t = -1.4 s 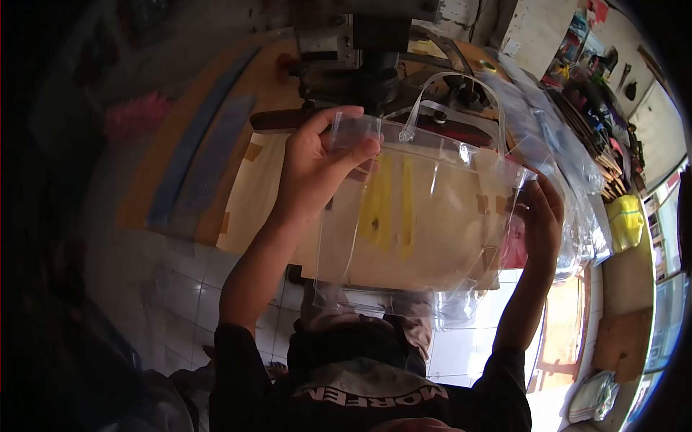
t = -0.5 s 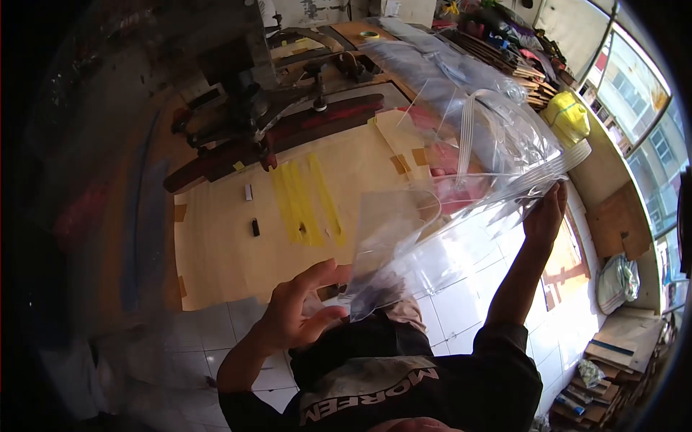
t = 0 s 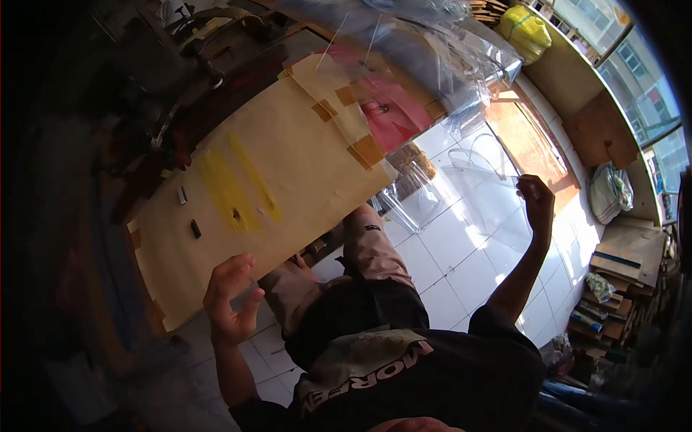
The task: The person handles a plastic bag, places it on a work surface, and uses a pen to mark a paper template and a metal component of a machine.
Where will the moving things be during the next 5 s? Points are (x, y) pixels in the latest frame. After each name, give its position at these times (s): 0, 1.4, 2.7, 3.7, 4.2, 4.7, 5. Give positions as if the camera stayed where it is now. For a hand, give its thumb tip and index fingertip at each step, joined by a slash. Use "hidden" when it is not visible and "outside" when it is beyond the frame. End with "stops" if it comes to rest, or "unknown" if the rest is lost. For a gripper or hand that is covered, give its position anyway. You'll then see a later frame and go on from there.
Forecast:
clear plastic bag with handles: (476, 205) (423, 186) (422, 195) stops
clear plastic sheet: (432, 49) (432, 49) (432, 49) (432, 49) (432, 49) (418, 37) (416, 40)
left hand: (263, 288)/(247, 264) (298, 258)/(267, 220) (289, 259)/(262, 219) (301, 251)/(271, 208) (304, 254)/(270, 205) (310, 255)/(271, 211) (303, 259)/(267, 215)
right hand: (523, 180)/(521, 177) (462, 188)/(465, 186) (451, 220)/(452, 216) (497, 151)/(498, 147) (478, 59)/(485, 63) (442, 61)/(467, 66) (455, 32)/(459, 36)

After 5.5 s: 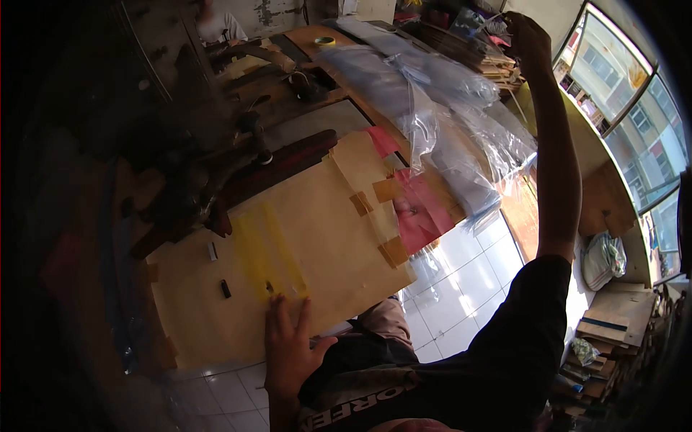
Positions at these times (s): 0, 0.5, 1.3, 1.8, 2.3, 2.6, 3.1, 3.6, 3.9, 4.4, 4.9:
clear plastic sheet: (470, 103) (513, 128) (596, 293) (585, 316) (530, 313) (457, 333) (492, 313) (502, 157) (495, 109) (409, 88) (346, 133)
left hand: (333, 338)/(306, 298) (348, 329)/(313, 288) (513, 178)/(505, 174) (556, 260)/(526, 179) (460, 355)/(419, 275) (435, 369)/(394, 328) (472, 385)/(476, 336) unknown
right hand: (514, 14)/(507, 11) (592, 1)/outside unknown

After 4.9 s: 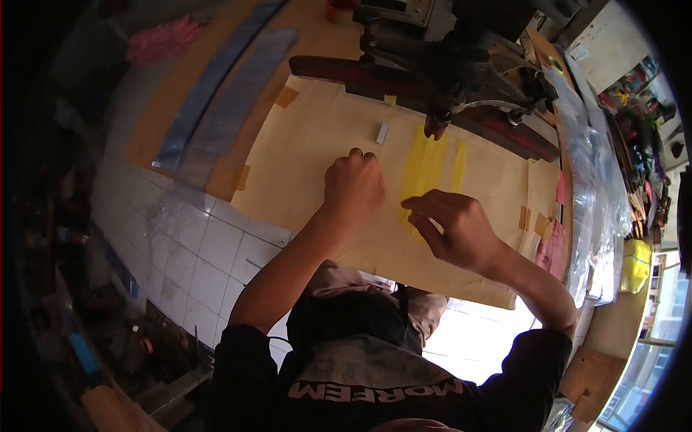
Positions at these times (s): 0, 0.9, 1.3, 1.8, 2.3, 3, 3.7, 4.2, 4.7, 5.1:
left hand: (374, 172)/(364, 172) (372, 191)/(364, 164) (353, 220)/(353, 184) (350, 238)/(357, 202) (355, 248)/(369, 221) (358, 260)/(378, 221) (362, 250)/(377, 216) (358, 243)/(372, 212) (353, 238)/(359, 209) (348, 242)/(356, 211)
right hand: (421, 214)/(414, 200) (376, 153)/(374, 126) (370, 212)/(364, 176) (483, 250)/(489, 234) (501, 258)/(506, 244) (503, 263)/(511, 249) (505, 254)/(511, 244) (503, 251)/(506, 244) (500, 245)/(498, 240) (500, 242)/(500, 237)

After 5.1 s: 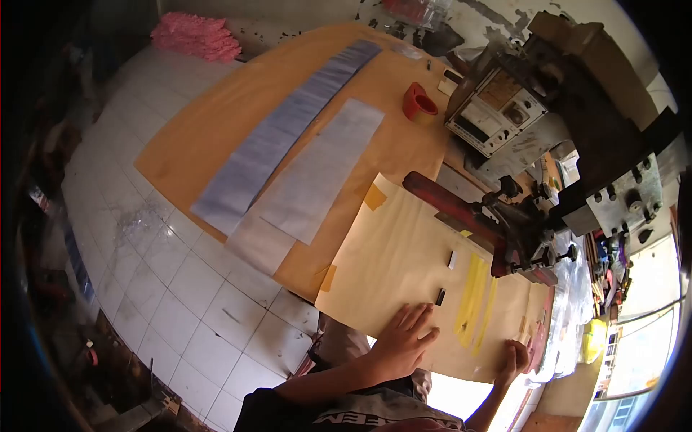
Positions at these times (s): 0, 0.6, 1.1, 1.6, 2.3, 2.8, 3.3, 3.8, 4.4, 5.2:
blue ballpoint pen: hidden hidden (450, 69) (339, 92) (361, 106) (424, 399) (492, 394) (511, 392) (530, 377) (530, 364)
left hand: (424, 349)/(436, 327) (348, 199)/(351, 191) (357, 112)/(357, 102) (330, 77)/(333, 87) (295, 128)/(289, 114) (378, 402)/(384, 403) (423, 396)/(443, 374) (444, 371)/(453, 365) (450, 356)/(459, 350) (452, 359)/(461, 350)
right hand: (512, 343)/(511, 340) (510, 345)/(509, 342) (510, 347)/(510, 343) (510, 346)/(509, 342) (513, 356)/(515, 345) (418, 405)/(412, 387) (506, 401)/(502, 393) (523, 394)/(521, 385) (537, 371)/(540, 362) (538, 359)/(538, 350)

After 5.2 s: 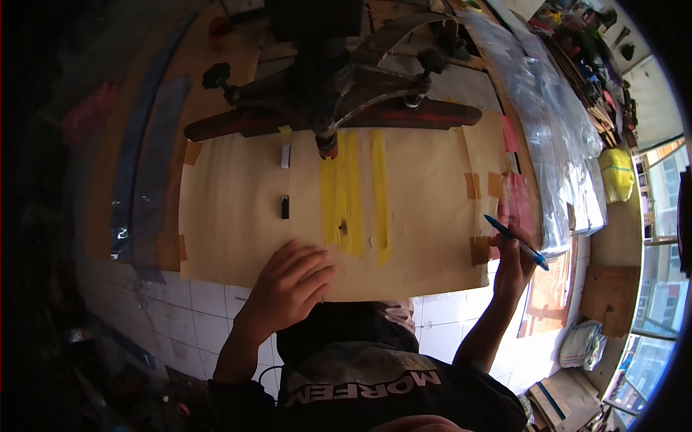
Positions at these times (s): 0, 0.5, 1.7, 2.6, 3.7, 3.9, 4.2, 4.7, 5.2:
blue ballpoint pen: (516, 242) (541, 235) (484, 69) (481, 70) (502, 75) (490, 69) (480, 72) (463, 87) (459, 94)
left hand: (325, 284)/(331, 269) (364, 280)/(379, 264) (456, 281)/(490, 241) (457, 280)/(492, 243) (459, 281)/(493, 244) (459, 279)/(491, 241) (467, 263)/(489, 234) (471, 247)/(486, 227) (463, 253)/(487, 229)
right hand: (512, 238)/(510, 222) (538, 231)/(538, 211) (474, 74)/(467, 68) (473, 74)/(470, 78) (491, 73)/(485, 69) (479, 71)/(474, 67) (469, 77)/(464, 74) (454, 92)/(450, 89) (452, 99)/(452, 93)

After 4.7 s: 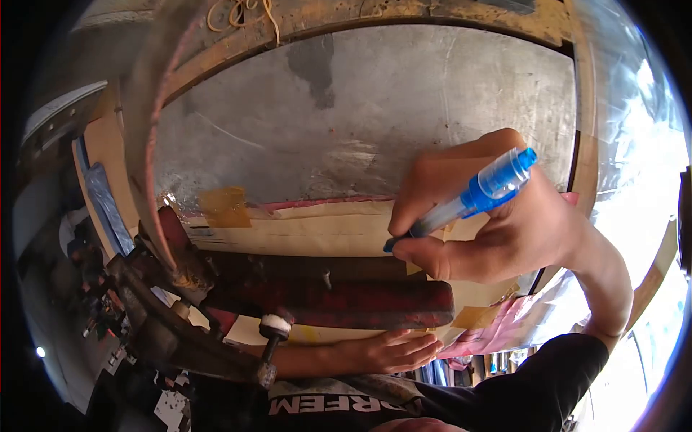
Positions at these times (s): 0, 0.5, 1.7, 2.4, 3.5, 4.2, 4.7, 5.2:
blue ballpoint pen: (463, 203) (442, 215) (392, 248) (390, 223) (583, 331) (607, 263) (512, 178) (410, 221)
right hand: (409, 248)/(406, 229) (408, 247)/(410, 235) (386, 256)/(378, 245) (402, 251)/(398, 242) (541, 352)/(552, 351) (568, 278)/(581, 258) (472, 204)/(455, 184) (389, 245)/(400, 230)

